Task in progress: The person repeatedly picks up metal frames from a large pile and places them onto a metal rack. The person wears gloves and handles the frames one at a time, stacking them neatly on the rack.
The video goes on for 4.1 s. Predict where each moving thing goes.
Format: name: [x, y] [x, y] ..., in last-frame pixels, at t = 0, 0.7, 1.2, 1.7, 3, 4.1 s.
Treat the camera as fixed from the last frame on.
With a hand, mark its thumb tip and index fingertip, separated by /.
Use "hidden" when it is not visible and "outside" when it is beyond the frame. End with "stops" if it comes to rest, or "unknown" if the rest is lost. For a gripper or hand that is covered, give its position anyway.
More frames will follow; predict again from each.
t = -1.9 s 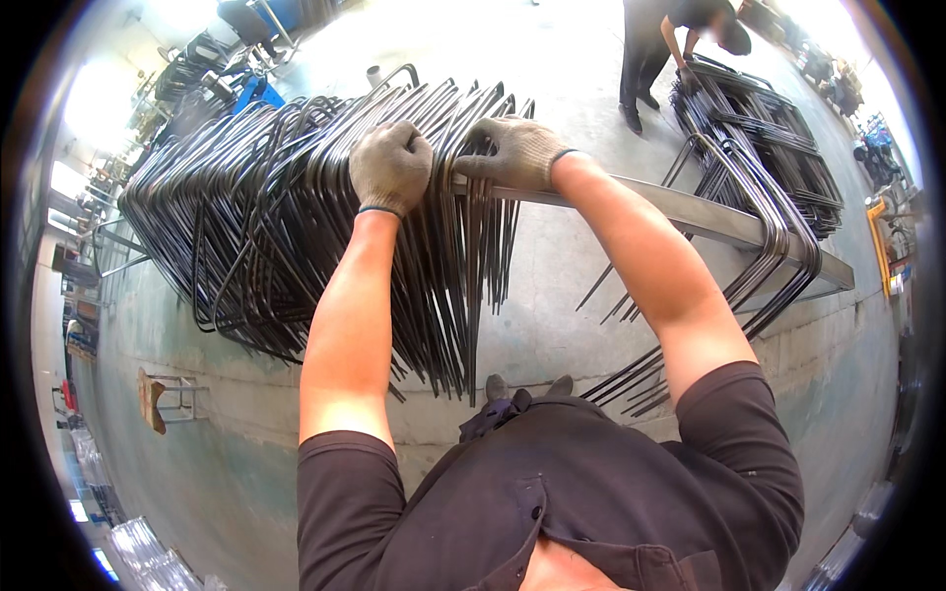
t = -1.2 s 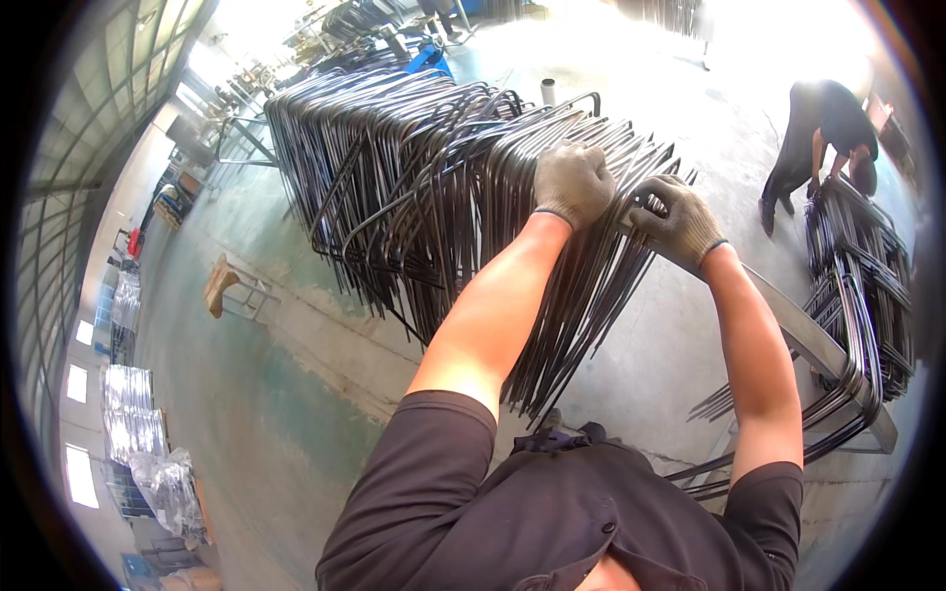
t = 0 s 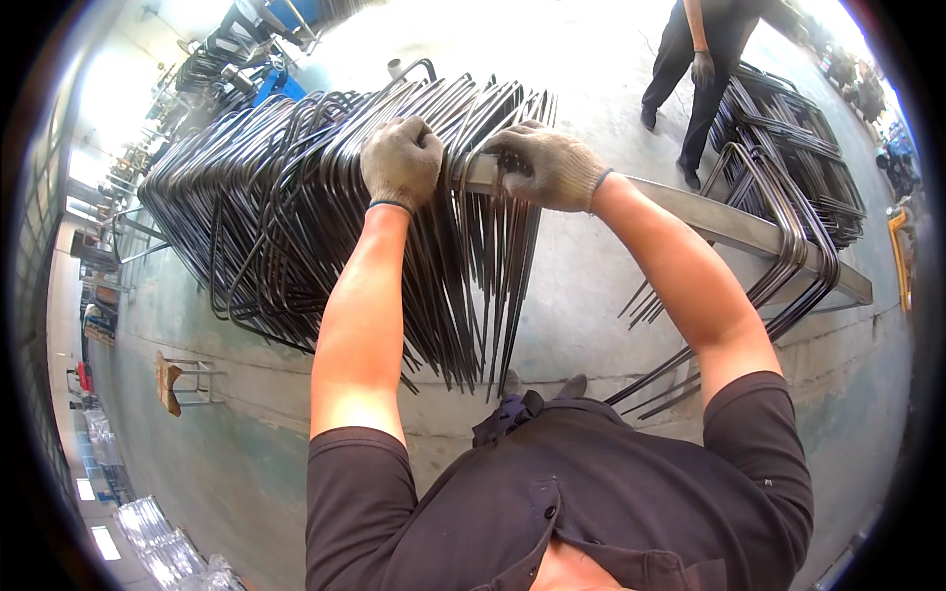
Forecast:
bunch of bent metal frames: [510, 192] [529, 195] [557, 200] [571, 199] stops
right hand: [508, 175]/[495, 151] [538, 209]/[508, 158] [559, 211]/[550, 167] [475, 202]/[464, 153] [501, 200]/[475, 152] [622, 171]/[627, 140]

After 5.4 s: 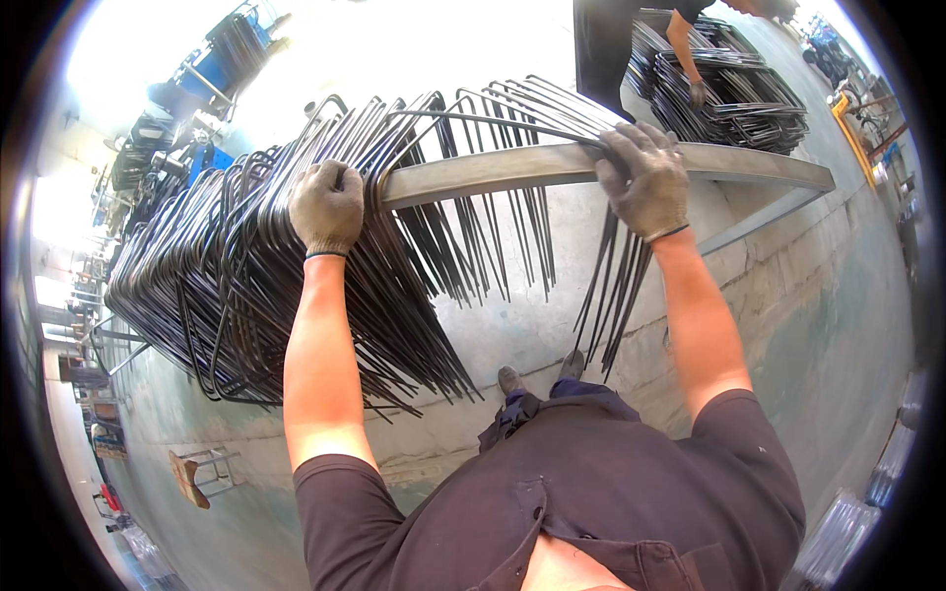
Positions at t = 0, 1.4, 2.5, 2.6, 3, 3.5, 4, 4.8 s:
bunch of bent metal frames: [628, 163] [771, 178] [781, 174] stops
bunch of bent metal frames: [372, 177] [521, 125] [594, 128] [586, 124] [610, 151] [553, 159] [469, 191] [418, 200]
left hand: [348, 169]/[345, 176] [448, 165]/[434, 157] [528, 170]/[542, 147] [512, 184]/[526, 155] [520, 232]/[534, 196] [503, 269]/[493, 228] [416, 171]/[414, 162] [341, 166]/[334, 174]
right hand: [606, 159]/[607, 135] [751, 159]/[759, 141] [727, 122]/[730, 131] [729, 121]/[733, 131] [735, 119]/[742, 120] [528, 294]/[532, 237] [452, 244]/[451, 230] [396, 247]/[406, 233]

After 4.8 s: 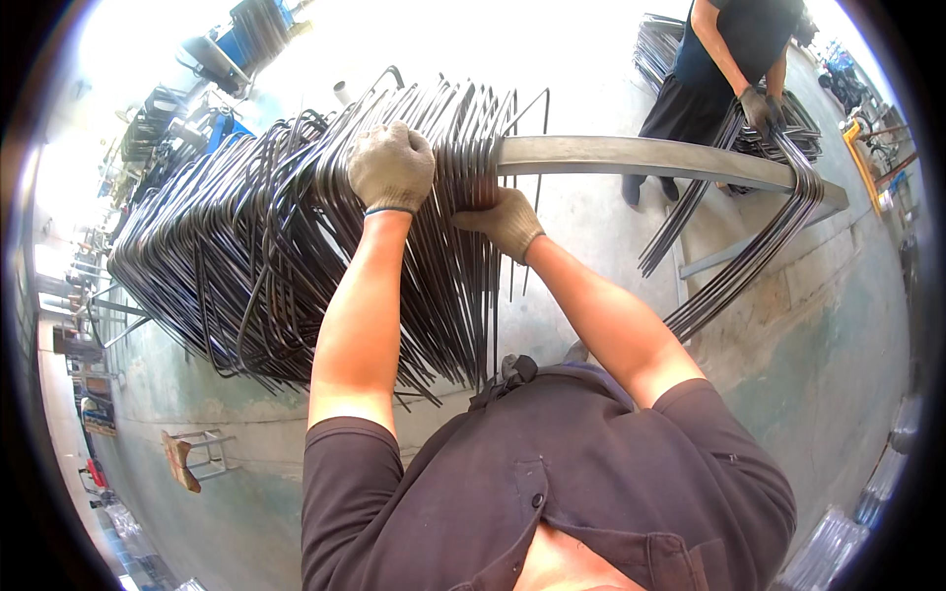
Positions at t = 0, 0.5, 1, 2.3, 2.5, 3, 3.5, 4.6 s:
bunch of bent metal frames: [485, 177] [511, 176] [530, 173] [608, 160] [608, 160] [608, 160] [608, 160] [623, 164]
left hand: [411, 133]/[400, 141] [405, 136]/[396, 143] [404, 136]/[396, 146] [410, 138]/[401, 146] [407, 137]/[400, 147] [407, 136]/[401, 146] [435, 196]/[433, 193] [610, 228]/[604, 220]
right hand: [457, 222]/[465, 210] [492, 217]/[493, 212] [510, 215]/[511, 210] [433, 232]/[437, 223] [446, 228]/[446, 221] [440, 226]/[444, 218] [472, 224]/[472, 211] [587, 192]/[653, 147]

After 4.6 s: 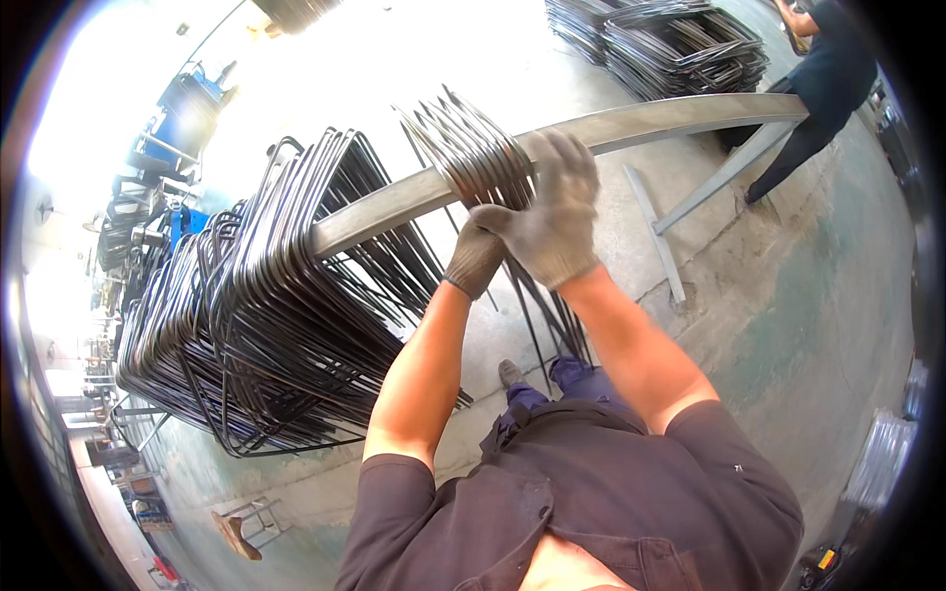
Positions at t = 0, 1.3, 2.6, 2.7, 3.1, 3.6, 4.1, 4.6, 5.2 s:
bunch of bent metal frames: [495, 174] [762, 118] [779, 139] stops
bunch of bent metal frames: hidden [307, 243] [363, 241] [393, 228] [400, 218] [400, 213] [402, 213] [406, 209] [384, 219]
left hand: [526, 233]/[522, 223] [311, 300]/[304, 290] [281, 302]/[275, 295] [304, 319]/[299, 313] [396, 291]/[382, 280] [415, 260]/[412, 242] [428, 262]/[424, 241] [432, 263]/[429, 249] [424, 266]/[422, 257]
right hand: [465, 219]/[529, 138] [753, 113]/[762, 97] [372, 279]/[374, 261] [398, 268]/[399, 252] [426, 248]/[421, 235] [434, 253]/[434, 236] [432, 244]/[428, 232] [445, 240]/[444, 225] [445, 257]/[463, 222]

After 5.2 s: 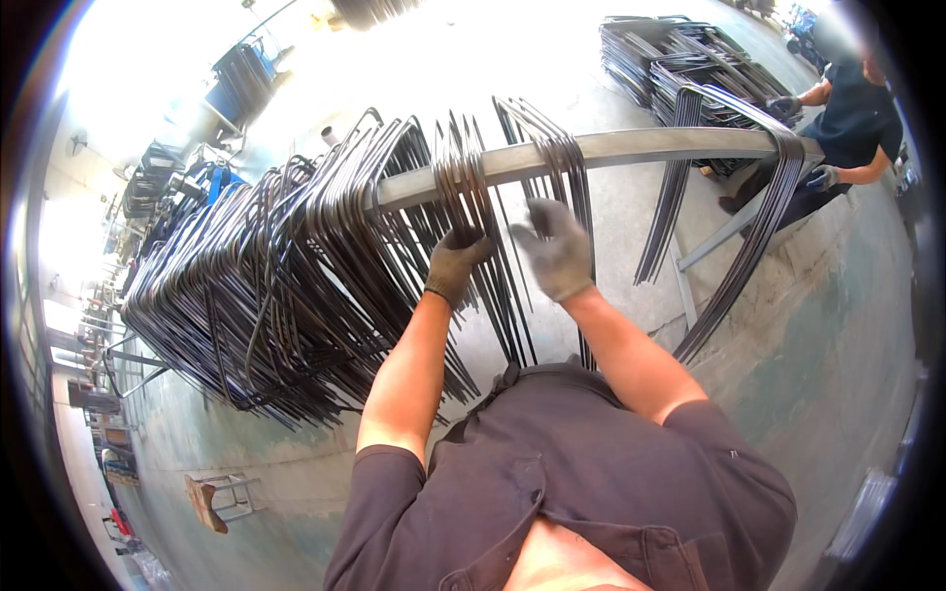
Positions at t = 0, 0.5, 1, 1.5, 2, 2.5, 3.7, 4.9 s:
bunch of bent metal frames: [466, 185] [467, 186] [466, 187] [464, 187] [468, 188] [481, 189] [503, 182] [558, 161]
left hand: [487, 238]/[484, 233] [483, 238]/[480, 230] [471, 246]/[467, 235] [476, 249]/[472, 236] [464, 247]/[460, 235] [417, 248]/[403, 240] [479, 219]/[476, 214] [554, 215]/[549, 206]
right hand: [515, 226]/[534, 201] [488, 227]/[480, 211] [504, 227]/[490, 212] [520, 251]/[515, 243] [519, 263]/[511, 253] [509, 267]/[505, 251] [539, 290]/[538, 281] [520, 173]/[551, 135]

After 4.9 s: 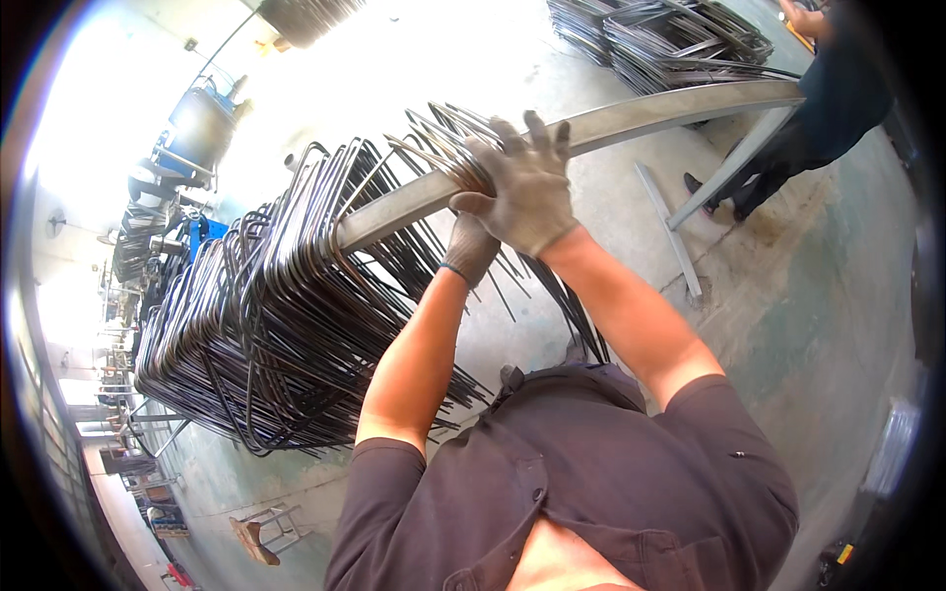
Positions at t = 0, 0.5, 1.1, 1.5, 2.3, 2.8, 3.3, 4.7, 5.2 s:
bunch of bent metal frames: [495, 174] [567, 134] [695, 100] [704, 93] [704, 116] stops
bunch of bent metal frames: hidden hidden hidden [318, 240] [318, 269] [404, 228] [408, 225] [449, 206] [472, 200]
left hand: [513, 220]/[507, 210] [365, 251]/[354, 241] [357, 231]/[355, 228] [363, 232]/[359, 228] [391, 398]/[387, 392] [350, 356]/[349, 349] [437, 246]/[431, 234] [455, 248]/[447, 232] [508, 245]/[501, 236]
right hand: [456, 198]/[483, 144] [583, 123]/[588, 107] [687, 94]/[693, 78] [720, 93]/[726, 77] [336, 294]/[334, 285] [427, 253]/[422, 241] [433, 250]/[433, 236] [500, 213]/[498, 206] [505, 213]/[514, 200]

